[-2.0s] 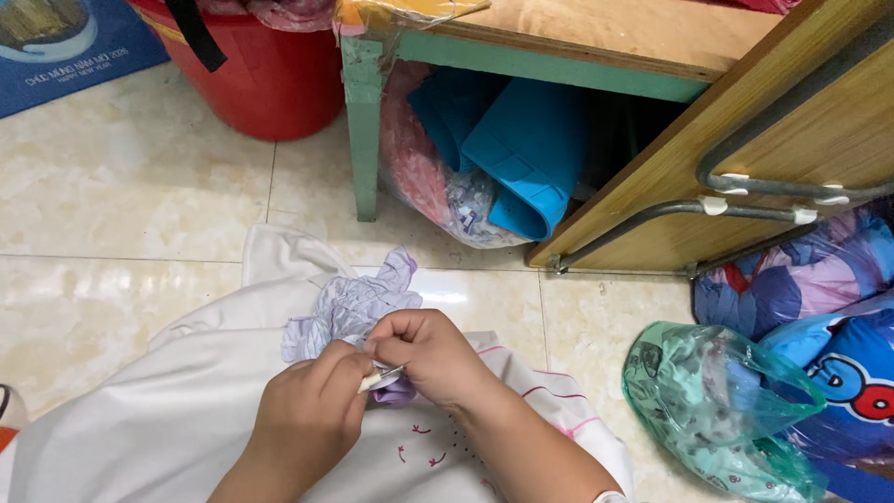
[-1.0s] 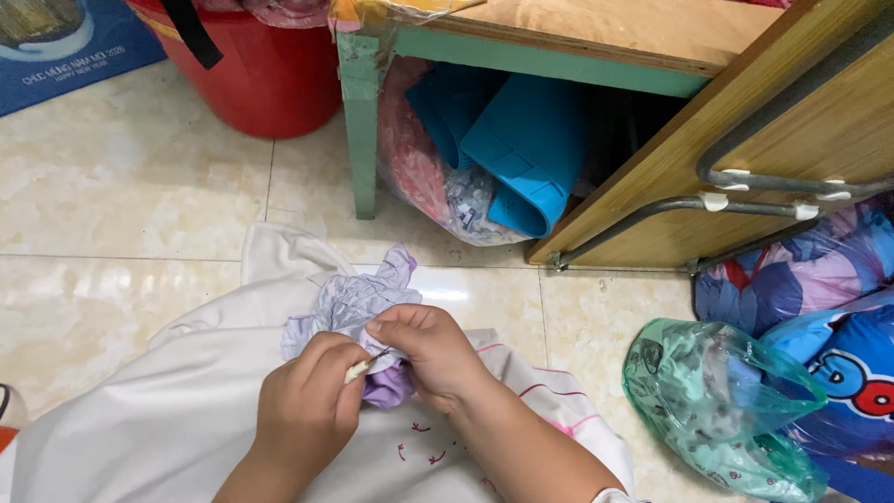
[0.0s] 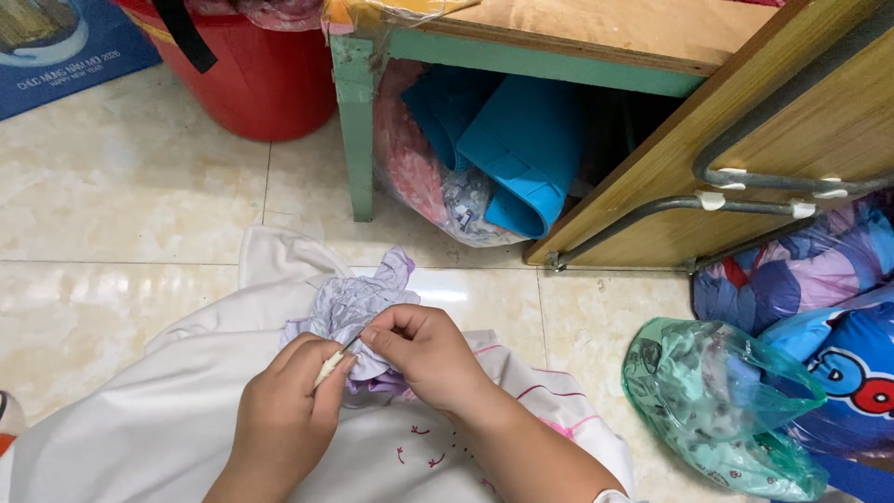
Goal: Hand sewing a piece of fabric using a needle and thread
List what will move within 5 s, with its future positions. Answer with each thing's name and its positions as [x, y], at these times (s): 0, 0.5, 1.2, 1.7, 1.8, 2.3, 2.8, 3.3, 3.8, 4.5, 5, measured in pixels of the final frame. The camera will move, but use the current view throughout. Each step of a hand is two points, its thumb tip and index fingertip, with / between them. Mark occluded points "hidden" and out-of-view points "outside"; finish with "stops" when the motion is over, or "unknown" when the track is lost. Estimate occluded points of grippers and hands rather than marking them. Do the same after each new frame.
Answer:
cream-handled seam ripper: [332, 363] [319, 373] [331, 366] [341, 366] [343, 369] [310, 348] [284, 341] [333, 370] [310, 376] [324, 369] [337, 377]
left hand: [345, 363]/[340, 361] [347, 370]/[348, 387] [350, 363]/[352, 366] [352, 366]/[353, 366] [351, 368]/[352, 367] [337, 349]/[342, 354] [317, 335]/[317, 352] [364, 361]/[363, 361] [331, 363]/[334, 356] [345, 361]/[347, 361] [349, 366]/[349, 364]
right hand: [363, 333]/[365, 343] [362, 333]/[367, 349] [360, 334]/[363, 349] [360, 338]/[363, 350] [359, 341]/[361, 350] [369, 320]/[379, 333] [367, 330]/[361, 335] [382, 369]/[366, 318] [365, 354]/[374, 360] [376, 359]/[372, 364] [373, 360]/[378, 366]

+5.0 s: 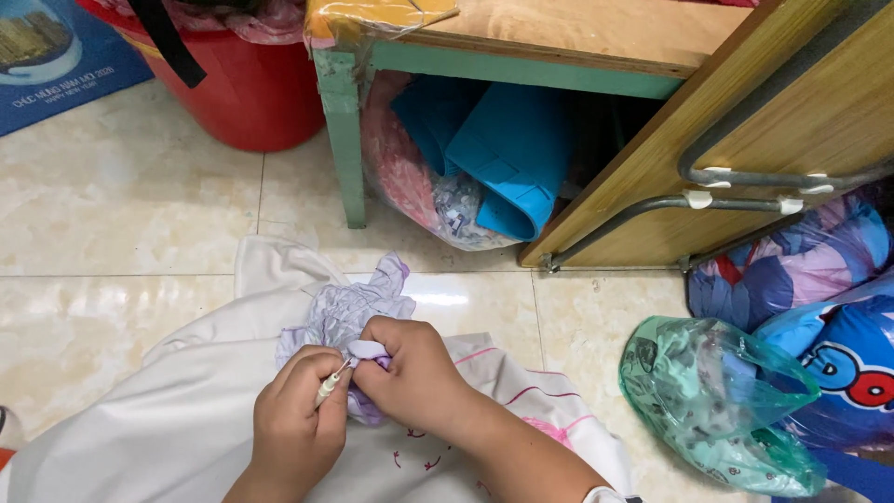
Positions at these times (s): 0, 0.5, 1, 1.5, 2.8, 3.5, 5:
cream-handled seam ripper: [330, 384] [315, 372] [312, 368] [308, 374] [329, 371] [306, 368] [308, 368]
left hand: [341, 372]/[341, 370] [335, 368]/[343, 355] [330, 366]/[330, 365] [340, 370]/[343, 364] [336, 367]/[338, 360] [328, 357]/[337, 356] [334, 369]/[334, 355]
right hand: [365, 366]/[371, 372] [347, 362]/[354, 370] [357, 356]/[354, 364] [355, 362]/[349, 369] [360, 360]/[376, 364] [343, 355]/[348, 362] [354, 358]/[344, 358]

